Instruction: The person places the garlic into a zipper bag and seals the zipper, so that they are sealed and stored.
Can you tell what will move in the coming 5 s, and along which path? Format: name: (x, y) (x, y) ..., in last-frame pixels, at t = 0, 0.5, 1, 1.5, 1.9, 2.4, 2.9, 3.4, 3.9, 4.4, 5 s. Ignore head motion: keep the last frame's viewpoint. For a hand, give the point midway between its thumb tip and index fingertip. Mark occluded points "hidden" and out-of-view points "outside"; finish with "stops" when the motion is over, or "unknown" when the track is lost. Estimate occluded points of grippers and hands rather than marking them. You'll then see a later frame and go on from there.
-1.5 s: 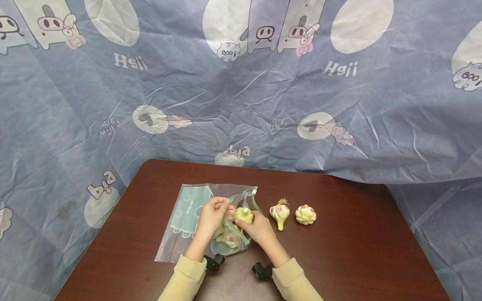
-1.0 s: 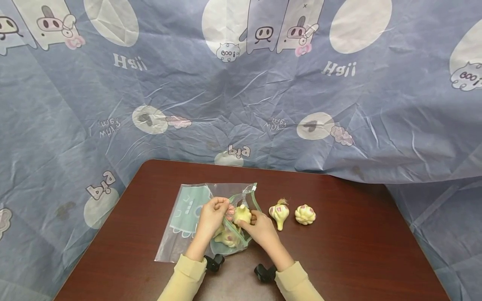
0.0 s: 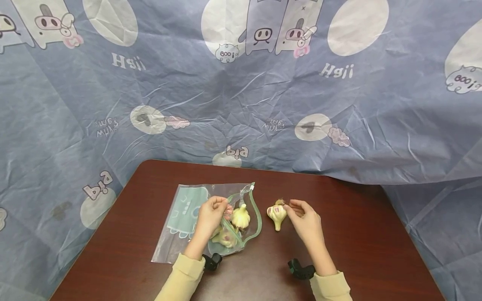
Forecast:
garlic bulb: (302, 215) (302, 215) (302, 215) (301, 213) (303, 214) (307, 208) (285, 207) (266, 216) (256, 221) (243, 221) (239, 229)
right hand: (293, 204) (312, 207) (309, 210) (303, 212) (306, 213) (308, 205) (286, 205) (266, 214) (256, 220) (245, 221) (242, 229)

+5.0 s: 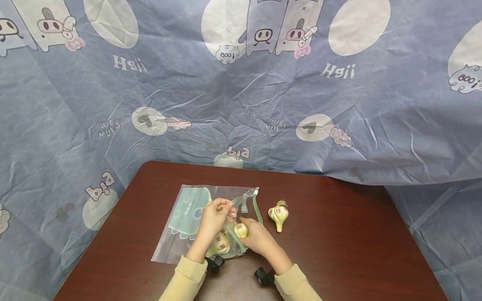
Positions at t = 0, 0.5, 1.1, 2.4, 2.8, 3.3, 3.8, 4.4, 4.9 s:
garlic bulb with brown roots: (279, 214) (279, 214) (279, 214) (279, 213) (280, 213) (281, 214) (284, 214) (287, 208) (282, 202)
right hand: (243, 230) (245, 226) (272, 207) (285, 210) (283, 212) (284, 212) (288, 212) (291, 206) (285, 201)

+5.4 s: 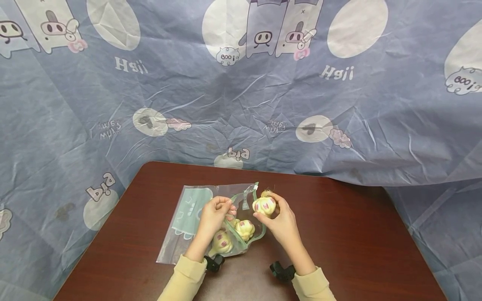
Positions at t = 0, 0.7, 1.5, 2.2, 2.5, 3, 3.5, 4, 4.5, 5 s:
garlic bulb: (245, 229) (245, 229) (245, 229) (245, 229) (245, 229) (245, 229) (245, 229) (234, 242) hidden hidden
garlic bulb with brown roots: (264, 206) (246, 213) (241, 217) (242, 218) (242, 218) (242, 218) (242, 218) (240, 216) (236, 213) (237, 209)
left hand: (237, 202) (237, 202) (238, 202) (238, 202) (238, 203) (241, 203) (241, 203) (239, 199) (240, 197) (256, 209)
right hand: (268, 204) (247, 212) (246, 214) (252, 216) (256, 215) (274, 210) (273, 219) (264, 220) (252, 207) (258, 213)

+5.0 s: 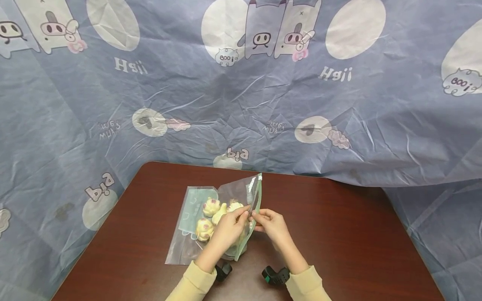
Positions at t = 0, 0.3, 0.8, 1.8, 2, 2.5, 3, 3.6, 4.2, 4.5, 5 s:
clear zipper bag with green seal: (216, 222) (220, 224) (222, 227) (222, 243) stops
garlic bulb: hidden hidden (237, 240) (241, 260) (241, 260) (242, 261) (243, 262) (244, 264) (243, 264) (243, 263) (243, 260)
garlic bulb with brown roots: (236, 209) (240, 215) (243, 222) (249, 240) (249, 240) (249, 242) (249, 242) (249, 243) (247, 242) (246, 241) (245, 238)
left hand: (255, 210) (264, 223) (271, 234) (276, 197) (277, 197) (280, 202) (277, 204) (276, 204) (277, 204) (276, 204) (272, 201)
right hand: (257, 214) (264, 218) (268, 224) (271, 239) (271, 241) (273, 241) (277, 245) (279, 233) (278, 207) (278, 208) (275, 216)

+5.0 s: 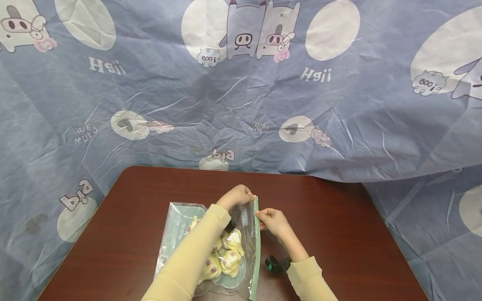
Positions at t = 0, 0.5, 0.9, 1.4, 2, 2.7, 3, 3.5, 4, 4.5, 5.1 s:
clear zipper bag with green seal: (209, 247) (207, 245) (208, 245) (208, 245) (210, 245) (219, 239) (227, 236) (234, 232) (234, 231) (237, 231) (239, 230)
garlic bulb: hidden hidden hidden hidden hidden hidden (224, 227) (233, 224) (234, 223) stops
garlic bulb: (230, 262) (230, 258) (230, 257) (230, 257) (231, 258) (237, 253) (243, 247) (250, 243) (252, 242) (253, 241) (256, 241)
garlic bulb with brown roots: (233, 239) (231, 237) (232, 237) (232, 237) (234, 239) (239, 231) (245, 226) (252, 223) (254, 222) stops
left hand: (259, 200) (258, 197) (258, 195) (259, 194) (262, 197) (261, 185) (245, 188) (199, 212) (192, 230) (192, 228) (196, 225)
right hand: (261, 216) (259, 236) (256, 260) (257, 291) (263, 255) (266, 239) (273, 234) (283, 231) (287, 231) (289, 231) (292, 231)

